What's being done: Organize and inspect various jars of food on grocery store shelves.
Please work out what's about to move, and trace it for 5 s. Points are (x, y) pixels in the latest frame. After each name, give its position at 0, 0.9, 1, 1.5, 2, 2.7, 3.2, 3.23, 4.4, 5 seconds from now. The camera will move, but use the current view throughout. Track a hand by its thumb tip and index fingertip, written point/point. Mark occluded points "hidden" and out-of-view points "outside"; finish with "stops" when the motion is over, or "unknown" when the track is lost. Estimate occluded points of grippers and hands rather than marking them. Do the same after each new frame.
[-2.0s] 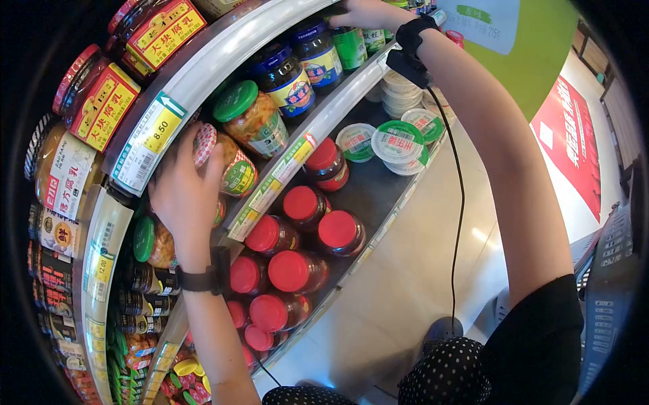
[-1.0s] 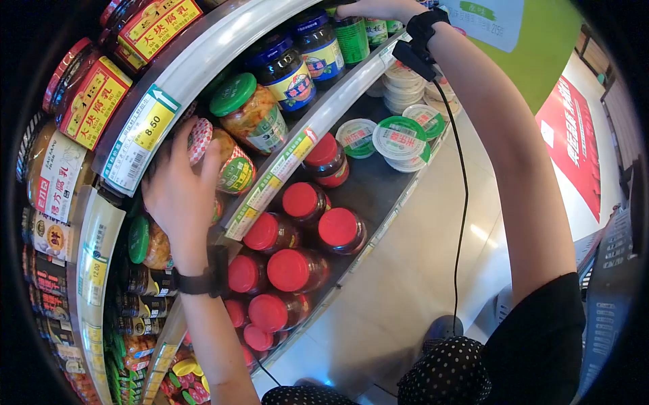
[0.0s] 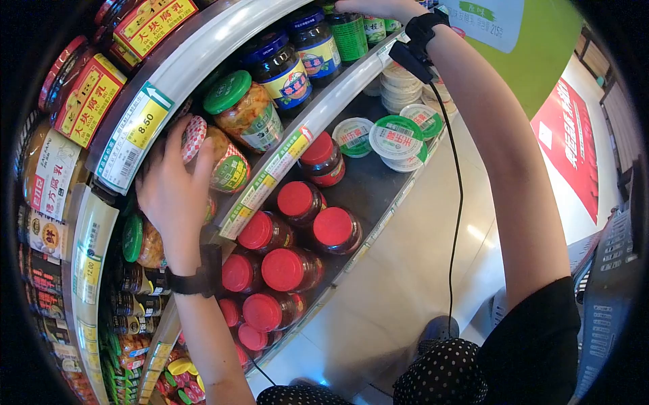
green jar with lime lid: (349, 36) (349, 37) (349, 36) (350, 36) (350, 37) (350, 36) (368, 20) (371, 24) (55, 339) (76, 374)
left hand: (204, 143)/(184, 119) (205, 143)/(185, 118) (205, 142)/(186, 118) (204, 142)/(185, 118) (205, 142)/(185, 119) (206, 144)/(186, 121) (205, 142)/(182, 120) (206, 142)/(182, 121) (77, 308)/(39, 275) unknown
right hand: (330, 9)/outside (332, 14)/outside (333, 15)/outside (331, 13)/outside (334, 18)/outside (338, 21)/outside (363, 46)/outside (365, 48)/outside unknown

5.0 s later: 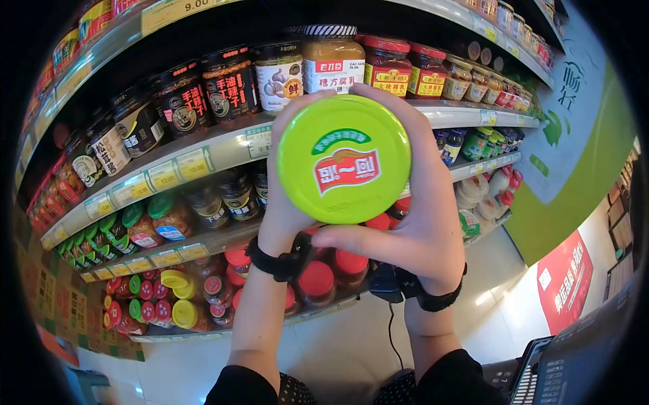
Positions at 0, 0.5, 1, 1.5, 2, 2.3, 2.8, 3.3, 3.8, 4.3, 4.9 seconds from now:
green jar with lime lid: (344, 160) (330, 160) (344, 158) (362, 167) (425, 168) (459, 200) (487, 194) (491, 163) (480, 141) (470, 142) (470, 143)
left hand: (362, 166)/(316, 96) (348, 163)/(298, 91) (357, 171)/(313, 99) (355, 164)/(326, 106) (405, 176)/(384, 127) (453, 226)/(444, 180) (451, 222)/(453, 188) (410, 221)/(420, 189) (417, 226)/(426, 191) (412, 233)/(420, 202) (481, 209)/(473, 194)
right hand: (317, 238)/(367, 89) (318, 217)/(348, 91) (315, 211)/(352, 100) (416, 113)/(386, 90) (428, 207)/(458, 142) (461, 214)/(470, 175) (497, 193)/(501, 179) (485, 168)/(506, 160) (469, 147)/(486, 131) (462, 140)/(470, 131) (466, 141)/(473, 132)

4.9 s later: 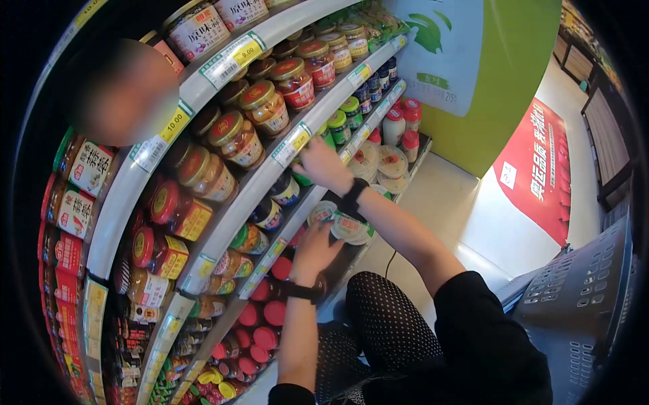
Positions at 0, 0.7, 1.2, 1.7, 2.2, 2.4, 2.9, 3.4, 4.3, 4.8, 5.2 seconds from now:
left hand: (342, 241)/(331, 223) (333, 182)/(320, 161) (337, 175)/(311, 151) (338, 177)/(314, 153) (336, 182)/(312, 159) (342, 181)/(316, 161) (345, 184)/(320, 161) (347, 183)/(322, 162) (350, 185)/(325, 161) stops
right hand: (297, 167)/(301, 148) (320, 152)/(332, 118) (321, 154)/(332, 121) (318, 148)/(327, 115) (334, 123)/(339, 100) (335, 132)/(345, 108) (337, 134)/(341, 107) (336, 134)/(341, 107) (332, 133)/(340, 108) (333, 132)/(341, 107) (332, 135)/(350, 103)

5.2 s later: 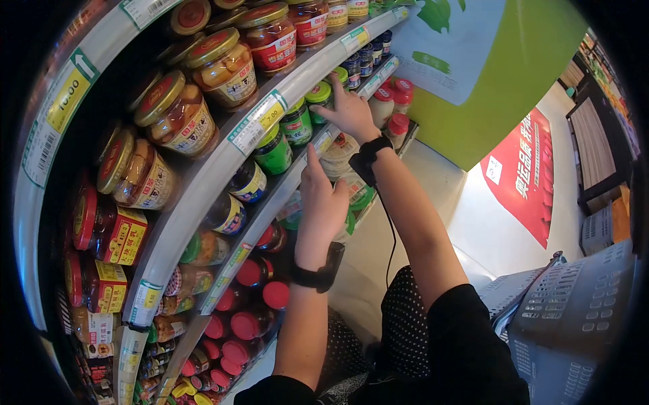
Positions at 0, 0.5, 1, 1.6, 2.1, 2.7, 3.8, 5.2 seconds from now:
dark jar with blue lid and blue label: (352, 72) (352, 72) (352, 64) (407, 111) (444, 138) (453, 129) (456, 152) (492, 164)
left hand: (341, 179)/(307, 145) (353, 200)/(322, 162) (385, 193)/(362, 151) (366, 136)/(369, 128) (366, 144)/(378, 123) (422, 166)/(373, 127) (435, 177)/(412, 166) (486, 220)/(413, 143)
right hand: (312, 112)/(337, 75) (341, 92)/(344, 67) (356, 74)/(353, 46) (385, 147)/(412, 96) (397, 168)/(427, 113) (458, 137)/(427, 89) (481, 130)/(420, 106) (517, 137)/(457, 94)

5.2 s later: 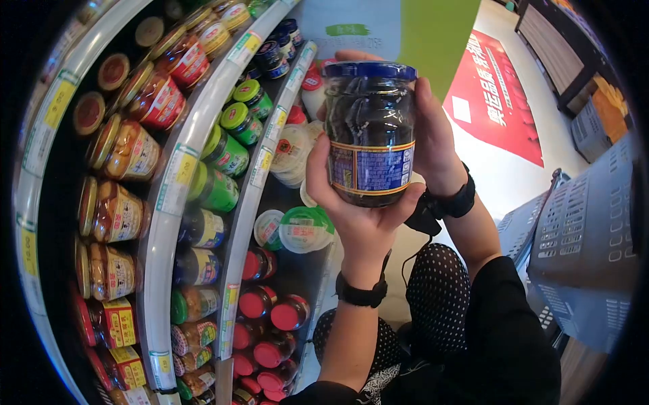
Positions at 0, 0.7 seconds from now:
dark jar with blue lid and blue label: (370, 134) (390, 145)
left hand: (434, 190)/(303, 141) (443, 194)/(329, 156)
right hand: (427, 69)/(341, 56) (439, 82)/(361, 60)

